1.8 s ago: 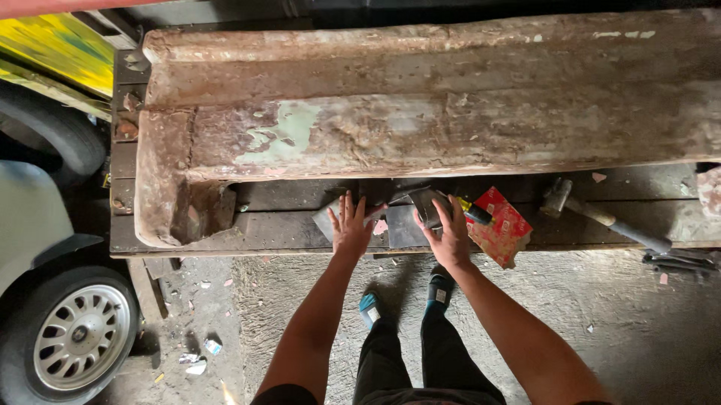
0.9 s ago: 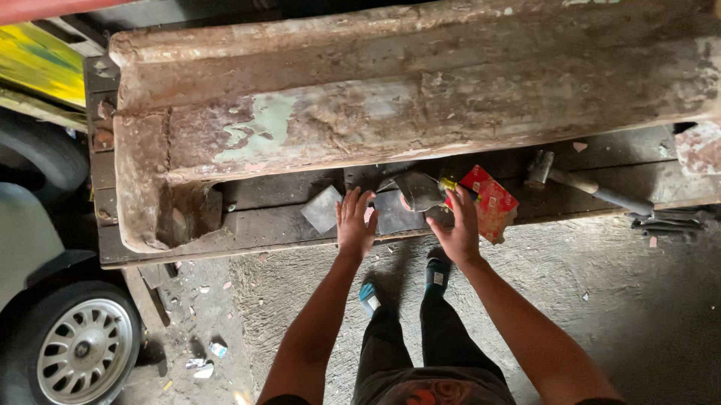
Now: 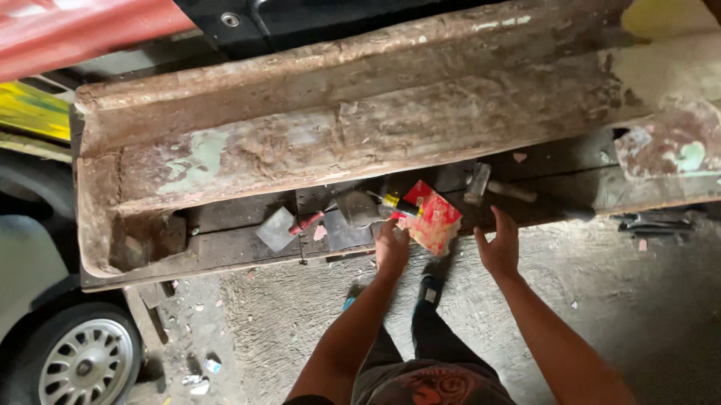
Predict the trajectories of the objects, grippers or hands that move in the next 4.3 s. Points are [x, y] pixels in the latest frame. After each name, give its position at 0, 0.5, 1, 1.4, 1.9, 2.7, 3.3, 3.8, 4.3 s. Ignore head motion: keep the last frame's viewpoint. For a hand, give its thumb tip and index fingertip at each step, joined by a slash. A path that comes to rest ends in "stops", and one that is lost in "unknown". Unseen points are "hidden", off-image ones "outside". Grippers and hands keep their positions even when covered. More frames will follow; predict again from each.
metal-headed hammer with black grip: [520, 194] [520, 194] [511, 205] [505, 216] [515, 217] [388, 225] [319, 223] [289, 203] [265, 202]
chisel with black and yellow handle: [395, 204] [395, 204] [397, 208] [413, 212] [438, 205] [269, 264] [190, 266] [169, 237] [165, 222]
left hand: [406, 229]/[396, 217] [407, 216]/[387, 200] [399, 225]/[396, 198] [411, 222]/[409, 200] [437, 217]/[427, 199] [287, 263]/[262, 259] [209, 260]/[194, 248] [190, 237]/[167, 227] [188, 224]/[168, 207]
right hand: [476, 229]/[494, 206] [506, 224]/[529, 197] [524, 222]/[531, 203] [509, 241]/[517, 234] [514, 242]/[521, 246] [391, 259]/[395, 251] [322, 256]/[324, 246] [294, 236]/[295, 221] [264, 234]/[271, 223]

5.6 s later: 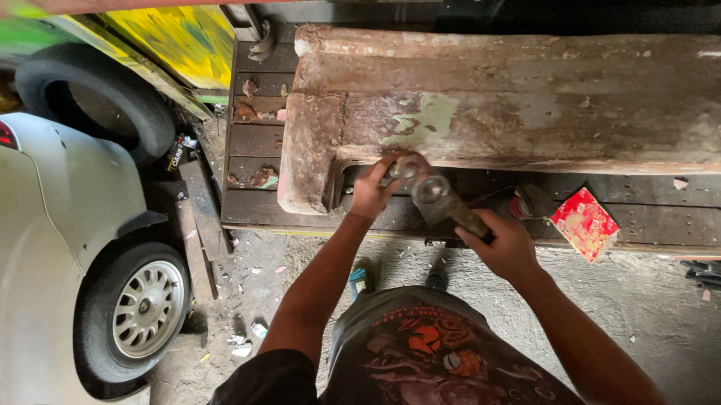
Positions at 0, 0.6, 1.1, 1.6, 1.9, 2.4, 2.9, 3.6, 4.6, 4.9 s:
metal-headed hammer with black grip: [462, 214] [429, 218] [425, 218] [432, 245] [441, 243] [441, 242] [442, 243] [444, 245] [436, 258] [441, 257]
chisel with black and yellow handle: [393, 172] [391, 168] [385, 176] [379, 183] [390, 180] [387, 178] [391, 179] [396, 180] [389, 175] [384, 174]
left hand: [404, 181]/[396, 155] [402, 177]/[392, 153] [389, 175]/[396, 156] [384, 189]/[382, 169] [393, 189]/[389, 169] [396, 188]/[387, 167] [384, 188]/[392, 167] [389, 187]/[397, 172] [397, 186]/[387, 164] [392, 186]/[381, 165]
right hand: [460, 235]/[469, 217] [426, 232]/[435, 213] [426, 237]/[434, 209] [429, 260]/[432, 230] [439, 262]/[444, 231] [439, 262]/[445, 230] [440, 263]/[447, 230] [442, 262]/[448, 231] [435, 277]/[438, 246] [439, 274]/[443, 243]

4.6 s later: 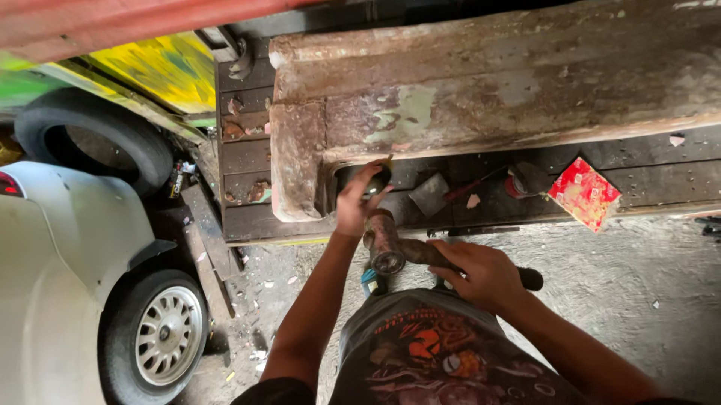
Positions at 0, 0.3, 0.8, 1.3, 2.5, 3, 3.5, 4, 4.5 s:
metal-headed hammer with black grip: [434, 254] [439, 252] [442, 247] [435, 251] [435, 237] [435, 236] [434, 235] [435, 236] [433, 246]
left hand: [389, 187]/[376, 168] [384, 188]/[371, 169] [389, 186]/[377, 165] [383, 196]/[387, 171] [381, 205]/[386, 178] [379, 199]/[389, 179] [381, 201]/[389, 180] [381, 199]/[389, 176] [391, 212]/[387, 183]
right hand: [435, 273]/[434, 242] [439, 269]/[439, 238] [443, 264]/[444, 232] [426, 260]/[428, 227] [436, 256]/[437, 223] [436, 256]/[437, 223] [435, 254]/[435, 222] [436, 255]/[435, 222] [437, 262]/[432, 231]

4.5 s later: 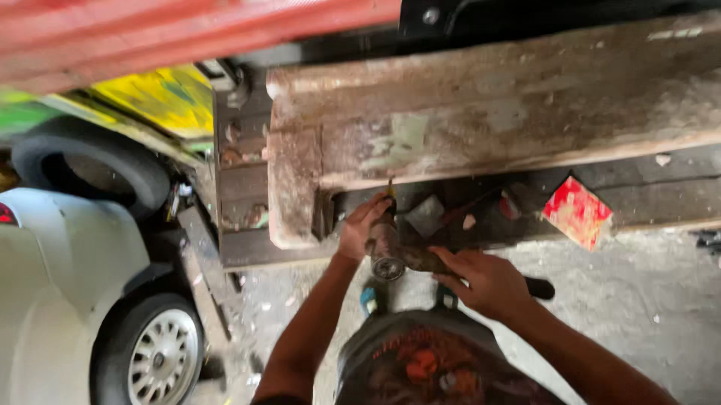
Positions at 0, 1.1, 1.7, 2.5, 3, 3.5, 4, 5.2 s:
metal-headed hammer with black grip: [436, 262] [440, 261] [441, 261] [452, 268] [457, 274] [497, 226] [501, 222] [434, 167]
chisel with black and yellow handle: [389, 197] [388, 199] [387, 199] [395, 204] [388, 211] [365, 197] [356, 194] [376, 177]
left hand: [392, 229]/[388, 200] [380, 220]/[387, 203] [377, 217]/[387, 204] [395, 228]/[399, 209] [387, 224]/[389, 207] [374, 204]/[357, 189] [361, 199]/[346, 189] [387, 180]/[372, 167]
right hand: [440, 278]/[434, 247] [442, 279]/[440, 244] [444, 279]/[442, 246] [458, 277]/[439, 251] [456, 286]/[444, 258] [493, 245]/[503, 219] [495, 241]/[507, 209] [443, 188]/[439, 155]

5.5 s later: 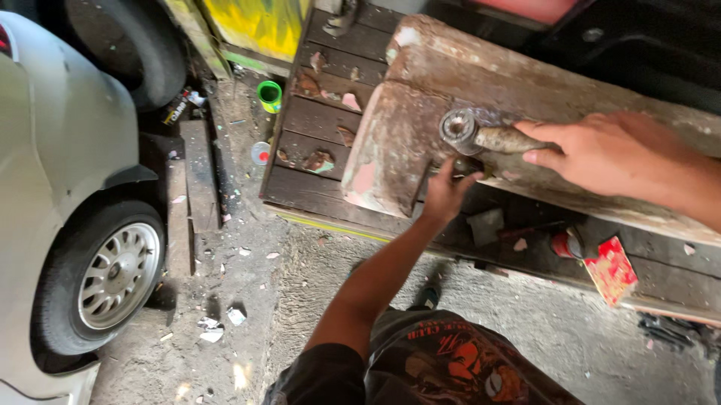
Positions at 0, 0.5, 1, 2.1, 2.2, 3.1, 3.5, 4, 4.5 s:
metal-headed hammer with black grip: [516, 141] [517, 141] [523, 148] [495, 171] [489, 175] [585, 200] [611, 250] [618, 231] [602, 214]
chisel with black and yellow handle: [465, 168] [467, 173] [448, 176] [440, 188] [442, 186] [463, 163] [496, 156] [508, 150] [515, 148]
left hand: [480, 174]/[464, 154] [474, 178]/[460, 159] [455, 181]/[444, 167] [453, 188]/[443, 173] [456, 187]/[450, 175] [468, 171]/[459, 150] [501, 167]/[494, 142] [519, 158]/[511, 133] [526, 158]/[517, 132]
right hand: [525, 158]/[518, 125] [525, 159]/[514, 131] [531, 167]/[521, 137] [484, 191]/[464, 159] [477, 190]/[456, 163] [586, 221]/[593, 185] [613, 265]/[616, 241] [619, 245]/[624, 220] [606, 226]/[604, 200]

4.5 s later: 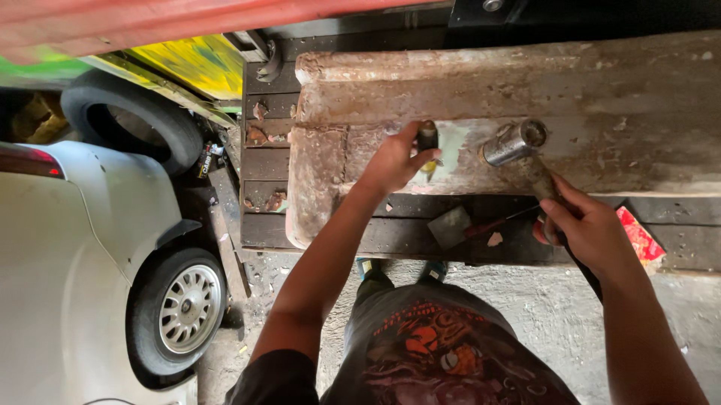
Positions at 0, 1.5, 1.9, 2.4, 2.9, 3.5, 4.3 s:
metal-headed hammer with black grip: [543, 191] [519, 106] [539, 109] [548, 79] [511, 83] [506, 85] [523, 101]
chisel with black and yellow handle: [428, 146] [429, 163] [428, 149] [430, 146] [427, 147] [427, 147] [426, 159]
left hand: [439, 155]/[427, 128] [443, 169]/[435, 148] [439, 157]/[431, 133] [441, 155]/[431, 133] [438, 158]/[428, 132] [439, 153]/[429, 130] [438, 166]/[425, 144]
right hand: [546, 206]/[545, 174] [524, 114]/[512, 94] [538, 103]/[517, 101] [535, 96]/[539, 77] [491, 105]/[493, 71] [488, 101]/[490, 97] [511, 116]/[501, 100]

